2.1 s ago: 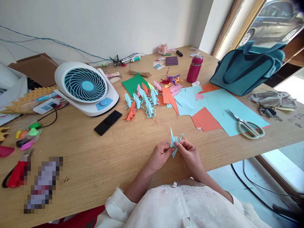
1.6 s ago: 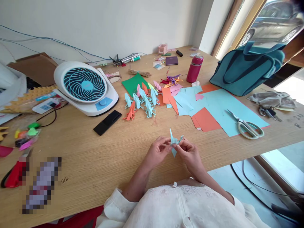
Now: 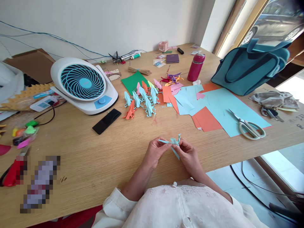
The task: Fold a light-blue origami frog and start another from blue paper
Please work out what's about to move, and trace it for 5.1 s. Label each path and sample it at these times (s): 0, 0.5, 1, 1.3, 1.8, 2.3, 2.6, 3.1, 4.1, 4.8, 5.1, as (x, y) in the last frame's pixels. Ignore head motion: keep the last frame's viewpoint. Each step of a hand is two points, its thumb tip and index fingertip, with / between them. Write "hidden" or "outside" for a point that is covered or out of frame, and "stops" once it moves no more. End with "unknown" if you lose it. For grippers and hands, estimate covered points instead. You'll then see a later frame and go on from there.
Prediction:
light-blue origami frog: (174, 143) (177, 149) (178, 150) (178, 149) (176, 147) (175, 148) (174, 148) (175, 148) (177, 153) (177, 151) (175, 150)
left hand: (173, 144)/(169, 146) (172, 152)/(175, 152) (171, 151)/(176, 157) (170, 149)/(174, 152) (173, 147)/(171, 149) (172, 146)/(170, 149) (173, 146)/(169, 147) (169, 146)/(165, 142) (167, 155)/(173, 155) (166, 150)/(171, 150) (167, 146)/(169, 148)
right hand: (173, 145)/(176, 151) (176, 150)/(177, 156) (178, 152)/(179, 157) (176, 150)/(179, 156) (174, 150)/(180, 155) (174, 151)/(180, 157) (172, 152)/(177, 156) (170, 152)/(175, 157) (172, 156)/(174, 160) (172, 150)/(176, 157) (172, 149)/(174, 153)

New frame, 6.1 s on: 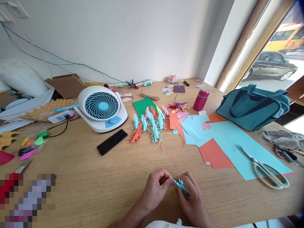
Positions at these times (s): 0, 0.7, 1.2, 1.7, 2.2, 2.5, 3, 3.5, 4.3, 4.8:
light-blue origami frog: (181, 186) (185, 175) (184, 175) (186, 176) (185, 180) (185, 181) (185, 180) (184, 179) (184, 182) (184, 183)
left hand: (175, 177)/(171, 184) (173, 180)/(177, 179) (173, 178)/(175, 181) (173, 183)/(180, 183) (174, 191)/(182, 191) (174, 189)/(180, 191) (177, 179)/(173, 182) (175, 177)/(174, 170) (176, 177)/(178, 171) (179, 179)/(176, 183)
right hand: (176, 184)/(175, 185) (179, 176)/(183, 182) (178, 176)/(180, 183) (179, 176)/(182, 181) (180, 182)/(182, 187) (178, 182)/(181, 188) (179, 179)/(181, 185) (178, 178)/(179, 182) (178, 182)/(178, 170) (178, 183)/(178, 171)

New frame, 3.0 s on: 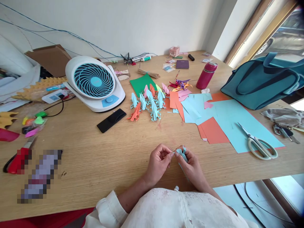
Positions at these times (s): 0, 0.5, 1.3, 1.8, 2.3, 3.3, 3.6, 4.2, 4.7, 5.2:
light-blue origami frog: (181, 153) (180, 153) (180, 155) (180, 156) (178, 153) (173, 149) (173, 149) (171, 148) stops
left hand: (174, 153)/(170, 155) (172, 151)/(171, 146) (173, 151)/(175, 146) (175, 152)/(172, 157) (171, 146)/(173, 146) (173, 149)/(170, 152) (173, 150)/(171, 151) (173, 150)/(172, 152) (173, 152)/(172, 156) (172, 151)/(172, 154)
right hand: (176, 153)/(177, 158) (174, 152)/(175, 156) (174, 155)/(175, 145) (174, 156)/(175, 146) (177, 153)/(177, 141) (176, 148)/(175, 149) (176, 148)/(174, 153) (174, 150)/(174, 152) (174, 153)/(174, 155) (176, 152)/(174, 151)

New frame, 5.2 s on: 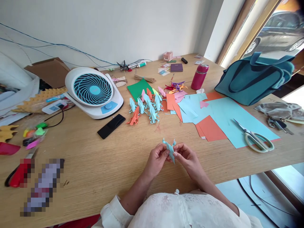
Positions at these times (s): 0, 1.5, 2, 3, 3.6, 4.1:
left hand: (172, 150)/(173, 154) (173, 151)/(167, 150) (174, 154)/(170, 155) (174, 152)/(169, 156) (176, 154)/(172, 156) (175, 154)/(173, 158)
right hand: (175, 151)/(174, 151) (175, 150)/(175, 155) (171, 157)/(175, 163) (170, 161)/(174, 165) (172, 156)/(175, 164) (175, 161)/(179, 168)

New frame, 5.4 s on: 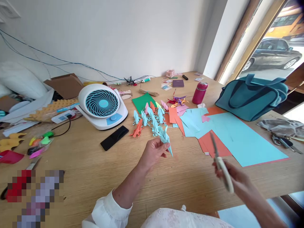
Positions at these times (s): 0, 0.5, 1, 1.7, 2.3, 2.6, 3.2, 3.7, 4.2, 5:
light-blue origami frog: (165, 137) (167, 130) stops
white-handled scissors: (221, 165) (188, 166) stops
left hand: (172, 143)/(168, 146) (174, 135)/(172, 138) stops
right hand: (218, 170)/(216, 168) (184, 171)/(185, 180) (181, 172)/(187, 181) (182, 174)/(187, 184) (181, 172)/(188, 183) (181, 172)/(190, 184) (181, 174)/(190, 184) (182, 175)/(192, 183) (181, 175)/(190, 184) (180, 173)/(189, 182)

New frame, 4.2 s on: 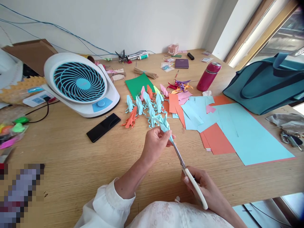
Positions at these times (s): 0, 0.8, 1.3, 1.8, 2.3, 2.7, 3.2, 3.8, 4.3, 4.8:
light-blue origami frog: (165, 126) (165, 126) (166, 127) (166, 127) (167, 127) (169, 127) (171, 127) (171, 127) (172, 128) (173, 129)
white-handled scissors: (188, 173) (187, 173) (186, 172) (186, 171) (186, 171) (187, 169) (189, 169) (188, 168) stops
left hand: (174, 130)/(171, 134) (174, 132)/(172, 136) (174, 132)/(173, 136) (174, 132)/(173, 136) (176, 133)/(175, 137) (177, 133)/(176, 136) (175, 135)/(173, 135) (176, 136)/(174, 135) (176, 138)/(175, 136) (175, 139)/(175, 139)
right hand: (180, 179)/(189, 188) (179, 177)/(188, 185) (178, 175)/(187, 185) (178, 176)/(187, 185) (179, 174)/(185, 183) (180, 174)/(187, 183) (182, 174)/(189, 184) (181, 172)/(187, 182) stops

